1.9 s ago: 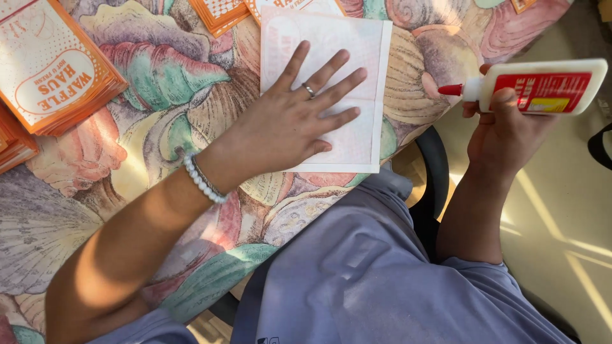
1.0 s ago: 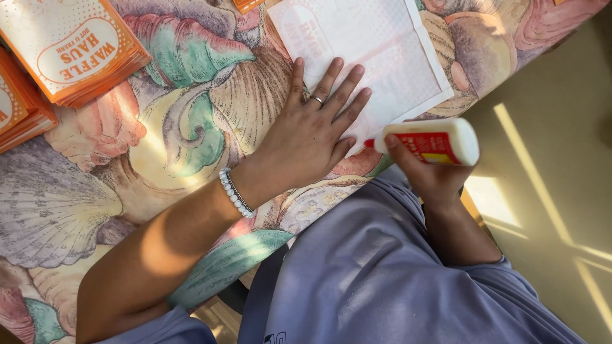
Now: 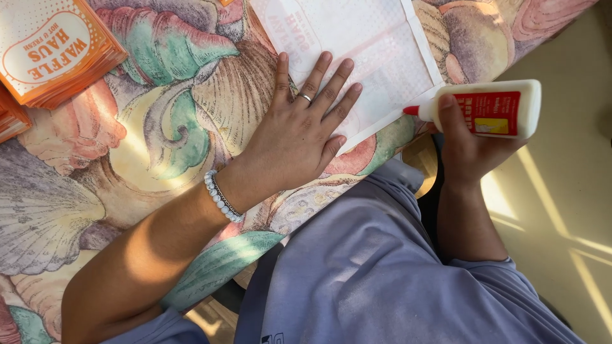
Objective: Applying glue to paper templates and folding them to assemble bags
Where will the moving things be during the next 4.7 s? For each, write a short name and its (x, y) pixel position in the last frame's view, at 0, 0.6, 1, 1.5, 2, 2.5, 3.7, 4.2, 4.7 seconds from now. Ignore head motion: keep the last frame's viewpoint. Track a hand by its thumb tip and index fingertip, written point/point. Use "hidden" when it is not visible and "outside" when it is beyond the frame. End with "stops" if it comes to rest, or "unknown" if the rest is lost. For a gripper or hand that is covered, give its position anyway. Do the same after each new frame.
white glue bottle with red nozzle: (481, 111) (464, 116) (498, 100) (547, 50) (509, 4) stops
orange and white paper bag template: (351, 51) (353, 51) (350, 51) (349, 54) (352, 64) (370, 77) (361, 93) (357, 111) (358, 125)
left hand: (348, 138)/(363, 85) (349, 137)/(362, 84) (349, 137)/(363, 84) (348, 140)/(361, 87) (345, 154)/(361, 124) (352, 170)/(349, 145) (331, 106)/(328, 79) (322, 100)/(328, 76) (321, 104)/(329, 90)
right hand: (441, 95)/(471, 112) (442, 99)/(466, 107) (473, 80)/(500, 92) (512, 43)/(524, 54) (451, 24)/(476, 1) (403, 59)/outside (387, 97)/outside (392, 89)/outside (389, 97)/(451, 6)

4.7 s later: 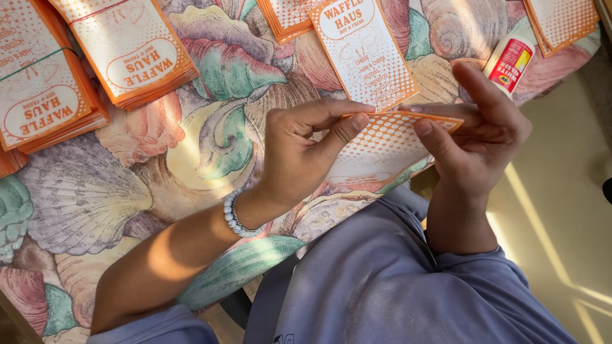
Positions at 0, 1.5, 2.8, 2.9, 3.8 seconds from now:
orange and white paper bag template: (389, 141) (402, 113) (386, 150) (390, 150) hidden
left hand: (365, 120)/(371, 111) (340, 91)/(341, 84) (325, 169)/(341, 134) (332, 161)/(344, 139) (378, 127)/(384, 100)
right hand: (414, 123)/(465, 61) (457, 100)/(538, 54) (435, 131)/(429, 123) (440, 161)/(449, 139) unknown

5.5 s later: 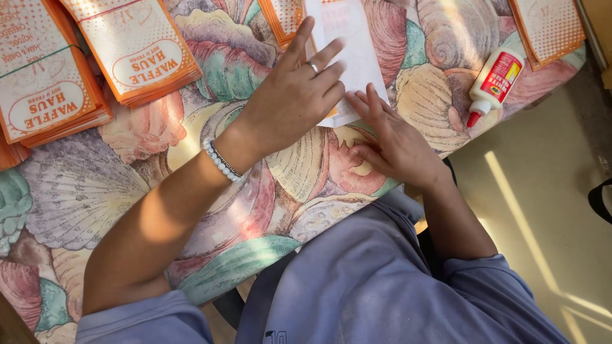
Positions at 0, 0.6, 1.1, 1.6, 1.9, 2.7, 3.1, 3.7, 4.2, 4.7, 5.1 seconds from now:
white glue bottle with red nozzle: (497, 79) (497, 79) (504, 84) (431, 123) (407, 120) (366, 144) (406, 131) (407, 128) (407, 126) (421, 122) (428, 118)
orange and white paper bag template: (348, 55) (353, 79) (350, 76) (349, 80) (346, 80) (343, 82) (342, 83) (343, 83) (342, 84) (343, 83) (347, 84)
left hand: (339, 88)/(331, 95) (355, 125)/(361, 114) (368, 126)/(390, 97) (330, 137)/(359, 108) (324, 145)/(357, 113) (317, 140)/(356, 123) (314, 144)/(353, 122) stops
right hand: (353, 148)/(369, 90) (512, 64)/(526, 65) (507, 66)/(519, 68) (420, 116)/(449, 105) (384, 122)/(416, 109) (348, 146)/(392, 136) (390, 123)/(436, 126) (394, 117)/(430, 121) (395, 113)/(414, 118) (409, 111)/(441, 120) (418, 106)/(449, 118)

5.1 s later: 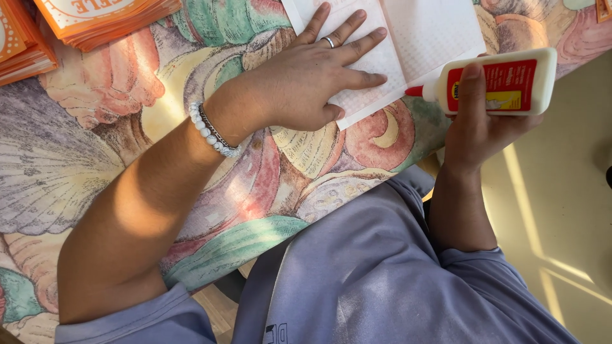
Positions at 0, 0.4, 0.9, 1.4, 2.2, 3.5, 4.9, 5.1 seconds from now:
white glue bottle with red nozzle: (492, 85) (556, 73) (581, 79) (547, 88) (453, 126) (478, 111) (567, 60) (576, 51)
orange and white paper bag template: (389, 33) (374, 54) (399, 67) (401, 44) (394, 41) (389, 40) stops
left hand: (331, 113)/(383, 82) (342, 121)/(390, 94) (423, 119)/(455, 71) (409, 89)/(438, 54) (388, 115)/(407, 69) (375, 122)/(397, 72) stops
right hand: (472, 67)/(509, 85) (560, 53)/(564, 66) (599, 66)/(572, 63) (529, 81)/(553, 69) (410, 121)/(478, 119) (454, 93)/(502, 74) (558, 39)/(576, 55) (569, 34)/(579, 51)

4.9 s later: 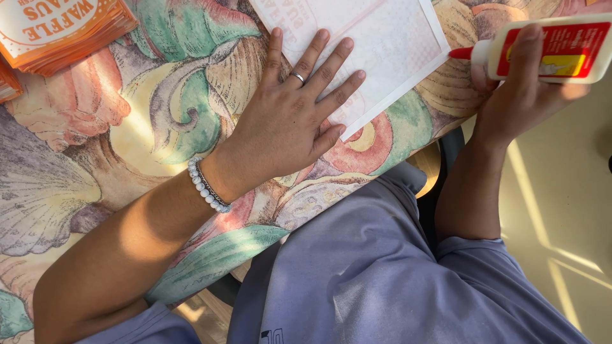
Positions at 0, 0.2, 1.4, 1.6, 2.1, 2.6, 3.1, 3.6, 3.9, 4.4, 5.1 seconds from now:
white glue bottle with red nozzle: (545, 52) (555, 42) outside stops
orange and white paper bag template: (352, 40) (351, 39) (421, 104) (364, 147) (385, 109) (387, 56) (385, 71) (374, 95) (358, 41) (349, 33) (353, 17)
left hand: (347, 127)/(365, 74) (345, 127)/(363, 74) (221, 47)/(241, 94) (324, 85)/(338, 105) (336, 106)/(349, 109) (348, 81)/(349, 44) (371, 23)/(369, 5) (341, 9)/outside outside outside/(295, 5) outside
right hand: (534, 30)/(556, 46) (545, 25)/(561, 41) (457, 44)/(442, 51) (400, 112)/(387, 103) (472, 139)/(465, 31) (407, 28)/outside (427, 19)/outside outside (388, 41)/outside (382, 54)/outside outside

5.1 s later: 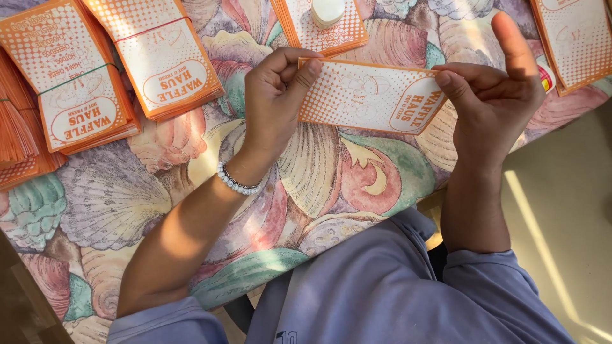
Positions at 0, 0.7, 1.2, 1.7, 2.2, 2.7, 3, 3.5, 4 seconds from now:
orange and white paper bag template: (370, 97) (387, 117) (382, 113) (389, 111) (403, 128) (411, 150) (541, 61) (549, 3) (563, 11)
left hand: (320, 64)/(321, 60) (351, 118)/(356, 94) (354, 158)/(349, 114) (341, 165)/(341, 118) (360, 190)/(363, 140) (381, 237)/(397, 192) (371, 216)/(386, 175) (366, 201)/(378, 162) (365, 200)/(379, 162)
right hand: (438, 71)/(499, 20) (423, 69)/(434, 39) (397, 96)/(384, 91) (448, 68)/(425, 61) (439, 126)/(471, 94) (416, 180)/(436, 152) (540, 103)/(531, 95) (561, 28)/(576, 3) (582, 30)/(579, 31)

